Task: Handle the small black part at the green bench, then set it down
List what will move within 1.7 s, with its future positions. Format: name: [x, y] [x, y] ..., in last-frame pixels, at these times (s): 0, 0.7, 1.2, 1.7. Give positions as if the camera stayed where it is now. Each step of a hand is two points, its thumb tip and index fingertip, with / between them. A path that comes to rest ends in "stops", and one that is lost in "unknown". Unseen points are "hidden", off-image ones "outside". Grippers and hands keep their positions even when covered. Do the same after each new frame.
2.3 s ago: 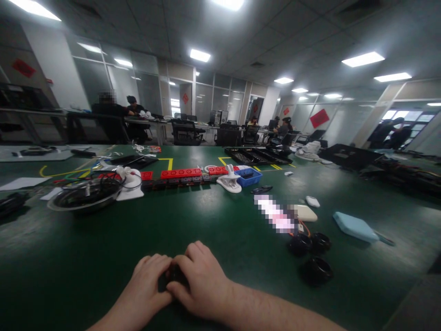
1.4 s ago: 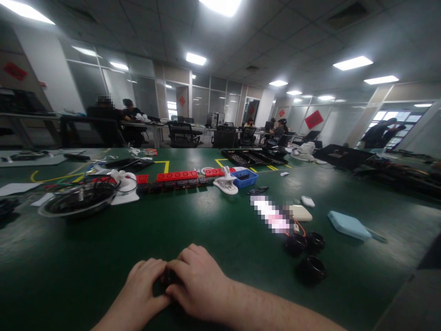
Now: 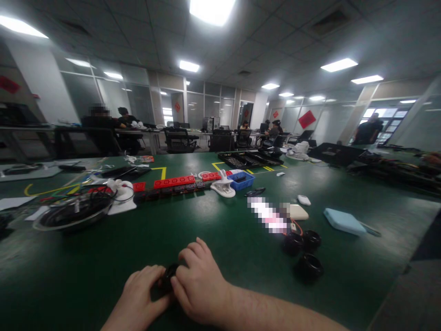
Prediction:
small black round part: [167, 279] [166, 285] [167, 287] [169, 289]
left hand: [168, 289]/[165, 290] [175, 291]/[171, 285] [177, 294]/[173, 288] [167, 300]/[174, 286]
right hand: [172, 284]/[177, 280] [173, 276]/[179, 273] [174, 276]/[169, 274] [160, 310]/[167, 280]

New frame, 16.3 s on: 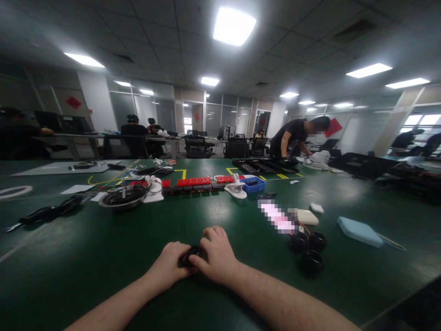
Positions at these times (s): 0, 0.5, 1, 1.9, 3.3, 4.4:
right hand: [190, 260]/[200, 252] [183, 274]/[196, 250] [186, 269]/[190, 253] [188, 270]/[184, 258] [186, 264]/[195, 241] [186, 272]/[191, 268]

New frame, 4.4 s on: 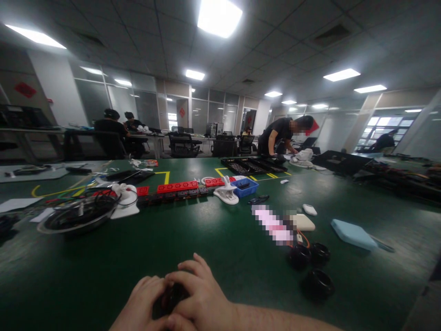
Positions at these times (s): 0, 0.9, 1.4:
left hand: [172, 312]/[172, 304] [178, 314]/[177, 296] [179, 315]/[173, 307]
right hand: outside/[173, 319] [178, 291]/[183, 286] outside/[178, 289]

